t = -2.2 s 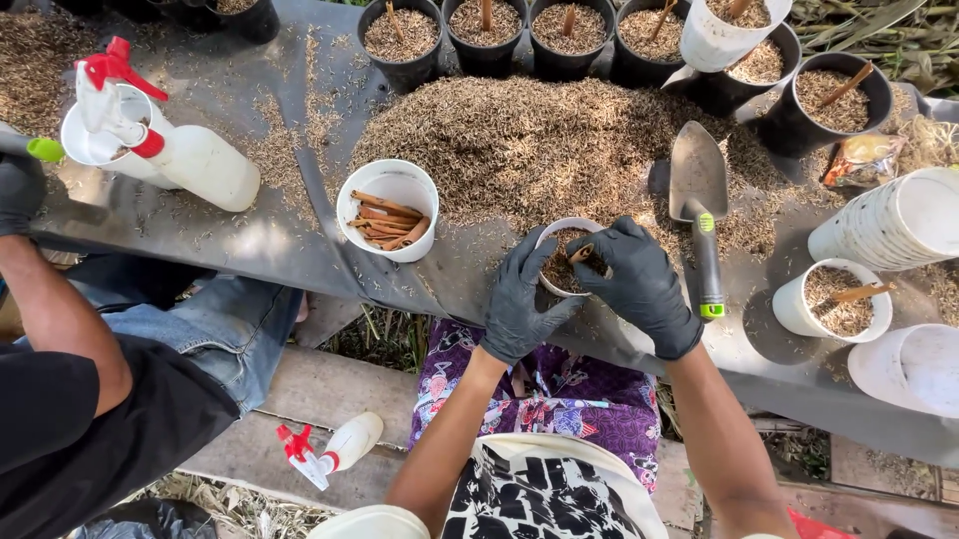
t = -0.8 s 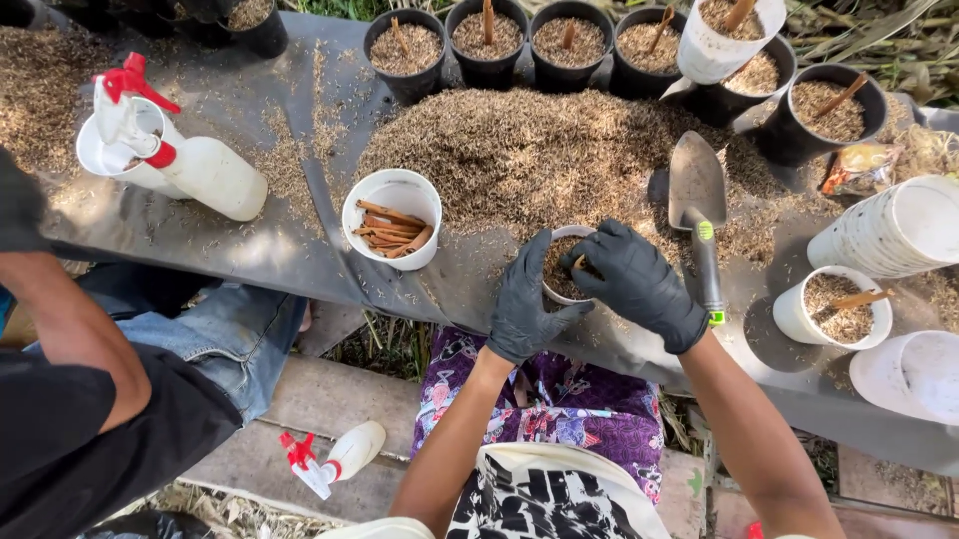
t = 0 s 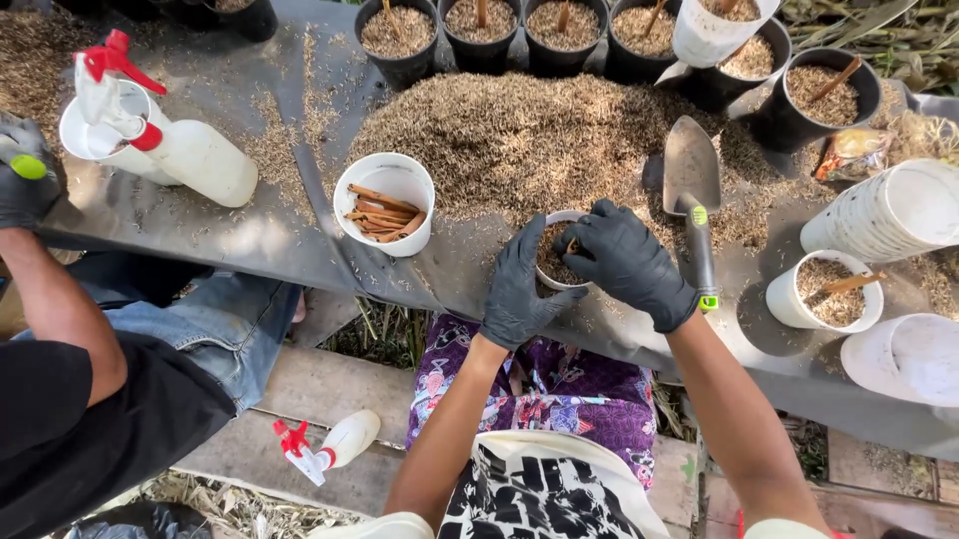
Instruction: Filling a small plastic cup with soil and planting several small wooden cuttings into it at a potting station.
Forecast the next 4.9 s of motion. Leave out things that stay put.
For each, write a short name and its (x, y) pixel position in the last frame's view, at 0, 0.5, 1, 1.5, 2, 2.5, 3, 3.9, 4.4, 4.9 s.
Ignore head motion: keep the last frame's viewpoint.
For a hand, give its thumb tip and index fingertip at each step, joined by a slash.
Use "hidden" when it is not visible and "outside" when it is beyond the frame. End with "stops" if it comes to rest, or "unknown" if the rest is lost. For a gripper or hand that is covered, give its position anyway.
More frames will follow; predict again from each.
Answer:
left hand: (589, 288)/(542, 210) (589, 290)/(544, 211) (583, 295)/(546, 220) (572, 293)/(559, 260) (571, 291)/(556, 271) (568, 270)/(559, 246) (569, 271)/(565, 228) (571, 297)/(566, 239) (573, 317)/(563, 273) (568, 291)/(556, 262)
right hand: (558, 259)/(576, 249) (563, 261)/(571, 242) (592, 265)/(591, 221) (587, 290)/(587, 256) (581, 299)/(581, 266) (579, 262)/(589, 233) (571, 258)/(579, 247) (582, 302)/(587, 251) (578, 304)/(588, 267) (677, 268)/(700, 242)

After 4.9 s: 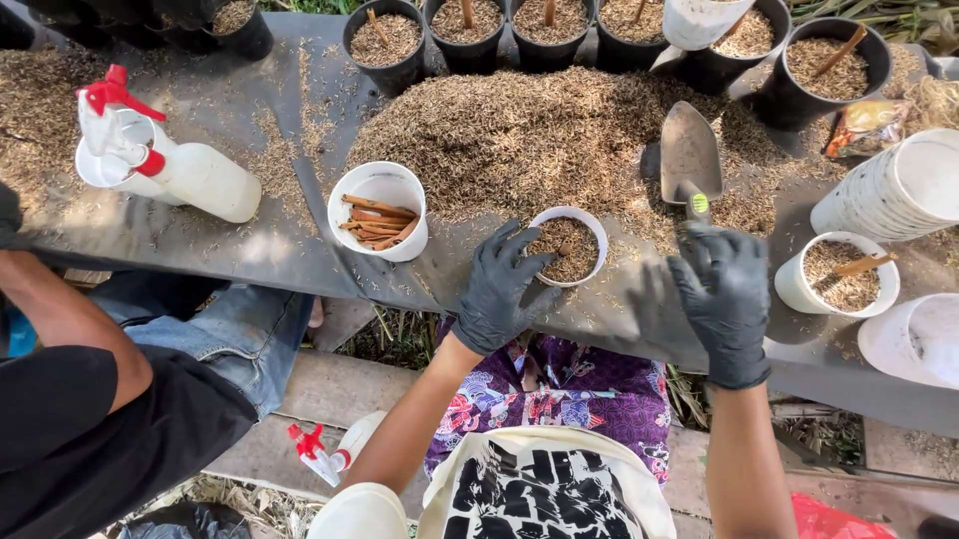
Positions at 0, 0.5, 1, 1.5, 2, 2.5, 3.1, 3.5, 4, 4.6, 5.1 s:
small white plastic cup of soil: (566, 247) (498, 223) (403, 230) (420, 236) (444, 234) (450, 240) (469, 265) (476, 271) (522, 253) (505, 244) (510, 249)
garden trowel with gray and green handle: (694, 193) (706, 189) (584, 312) (600, 274) (600, 229) (614, 293) (593, 215) (635, 256) (653, 233) (679, 266) (631, 260)
short brown wooden cutting: (566, 249) (498, 222) (395, 226) (417, 234) (441, 233) (447, 238) (469, 262) (474, 270) (524, 252) (508, 239) (553, 265)
left hand: (561, 287)/(547, 259) (502, 262)/(485, 252) (406, 280)/(387, 266) (422, 280)/(402, 269) (444, 279)/(425, 268) (447, 283)/(431, 272) (469, 303)/(451, 288) (474, 309)/(459, 296) (524, 290)/(509, 276) (514, 279)/(499, 268) (521, 280)/(504, 272)
right hand: (672, 258)/(694, 230) (722, 264)/(742, 224) (650, 322)/(631, 295) (672, 297)/(653, 268) (661, 239)/(653, 223) (677, 309)/(663, 281) (643, 226)/(640, 205) (700, 290)/(694, 253) (739, 272)/(737, 234) (763, 313)/(764, 277) (691, 306)/(695, 274)

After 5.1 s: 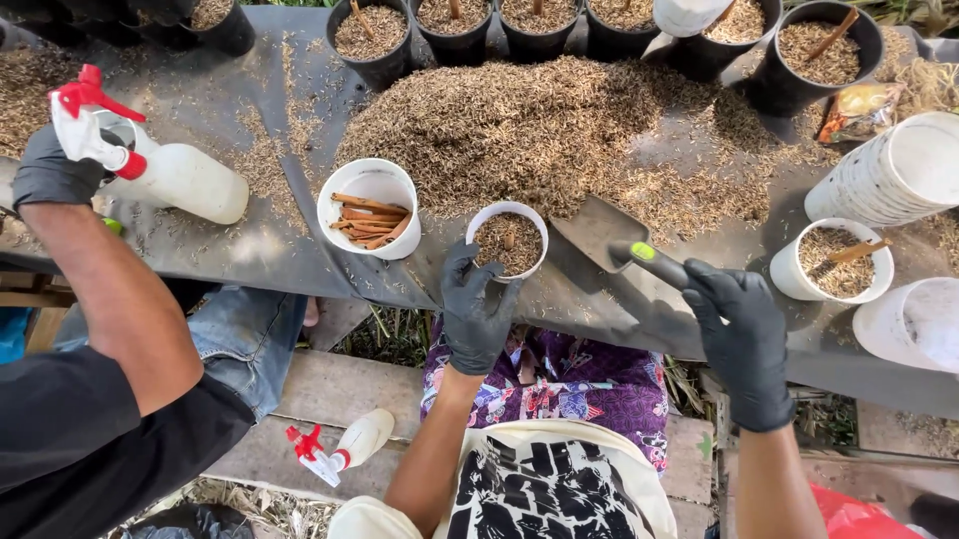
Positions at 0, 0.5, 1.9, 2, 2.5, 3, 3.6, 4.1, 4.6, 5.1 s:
small white plastic cup of soil: (506, 241) (510, 245) (549, 258) stops
garden trowel with gray and green handle: (629, 249) (635, 254) (685, 190) stops
left hand: (519, 273)/(502, 265) (537, 280)/(461, 220) (575, 303)/(536, 240) (571, 307)/(535, 245) (567, 319)/(543, 266) (516, 248)/(521, 235) (516, 240)/(515, 235) (522, 233)/(514, 226) (538, 232)/(533, 225) (543, 240)/(536, 225)
right hand: (690, 293)/(693, 261) (710, 304)/(717, 279) (704, 255)/(712, 239) (697, 256)/(709, 238) (577, 297)/(576, 268) (576, 296)/(590, 248) (592, 298)/(599, 253) (603, 298)/(595, 261) (608, 291)/(595, 262) (603, 283)/(594, 260)

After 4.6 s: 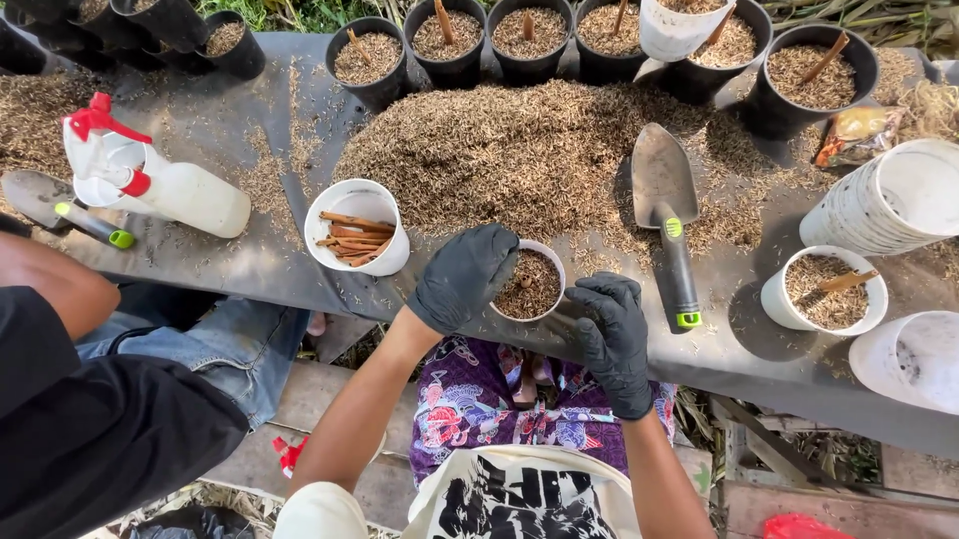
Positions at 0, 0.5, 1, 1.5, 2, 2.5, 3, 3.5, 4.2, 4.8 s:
left hand: (518, 255)/(514, 248) (527, 262)/(522, 247) (532, 267)/(531, 248) (529, 265)/(529, 244) (527, 264)/(526, 244) (397, 333)/(399, 333) (380, 344)/(375, 346) (504, 333)/(493, 296) (526, 326)/(515, 276) (525, 332)/(515, 304)
right hand: (581, 317)/(570, 288) (577, 309)/(570, 285) (571, 309)/(568, 286) (572, 308)/(567, 286) (572, 309)/(568, 287) (574, 305)/(569, 285) (574, 308)/(572, 287) (536, 322)/(544, 293) (548, 311)/(529, 273) (536, 334)/(544, 283)

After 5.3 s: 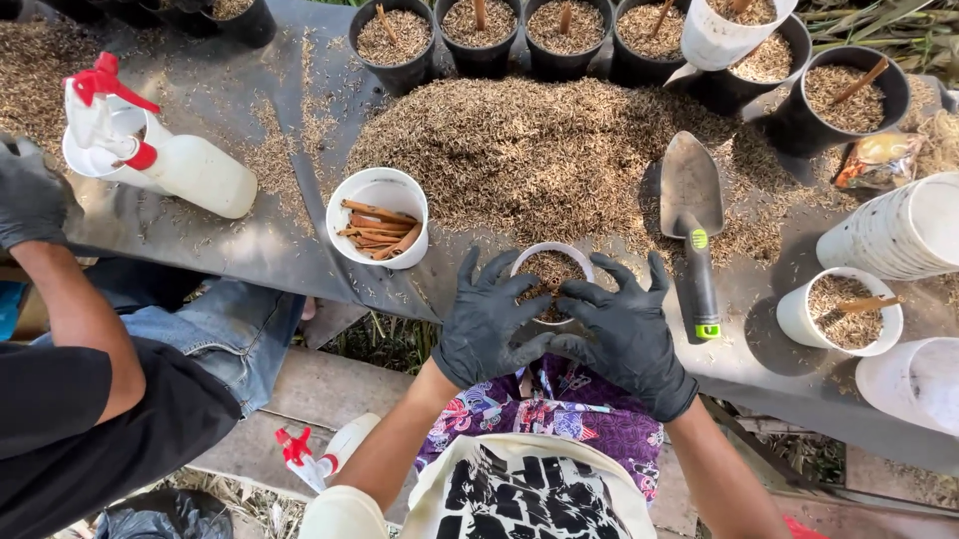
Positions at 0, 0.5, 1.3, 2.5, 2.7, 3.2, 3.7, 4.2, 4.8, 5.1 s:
left hand: (559, 341)/(552, 306) (558, 328)/(529, 306) (553, 332)/(549, 274) (554, 344)/(533, 314) (558, 345)/(536, 309) (566, 345)/(563, 308) (564, 342)/(554, 299) (559, 344)/(540, 305) (554, 340)/(543, 304) (548, 331)/(543, 292)
right hand: (546, 348)/(559, 304) (559, 324)/(566, 285) (570, 313)/(560, 275) (546, 342)/(565, 312) (552, 330)/(563, 286) (555, 338)/(561, 280) (555, 328)/(555, 269) (558, 337)/(568, 293) (548, 340)/(563, 302) (578, 319)/(578, 293)

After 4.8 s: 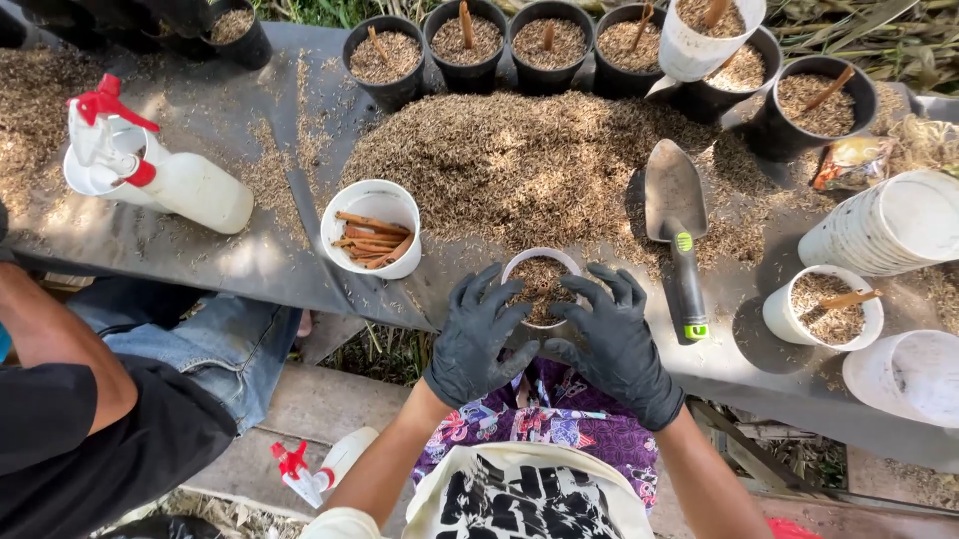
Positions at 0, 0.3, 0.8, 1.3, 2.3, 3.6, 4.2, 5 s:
left hand: (543, 343)/(532, 309) (537, 335)/(532, 297) (547, 331)/(533, 289) (547, 339)/(537, 272) (546, 333)/(542, 261) (544, 331)/(533, 265) (538, 334)/(525, 284) (540, 338)/(529, 316)
right hand: (539, 344)/(553, 307) (567, 323)/(566, 297) (613, 312)/(611, 313) (611, 308)/(609, 310) (609, 311)/(605, 310) (531, 322)/(542, 260) (542, 330)/(560, 283) (527, 311)/(543, 305)

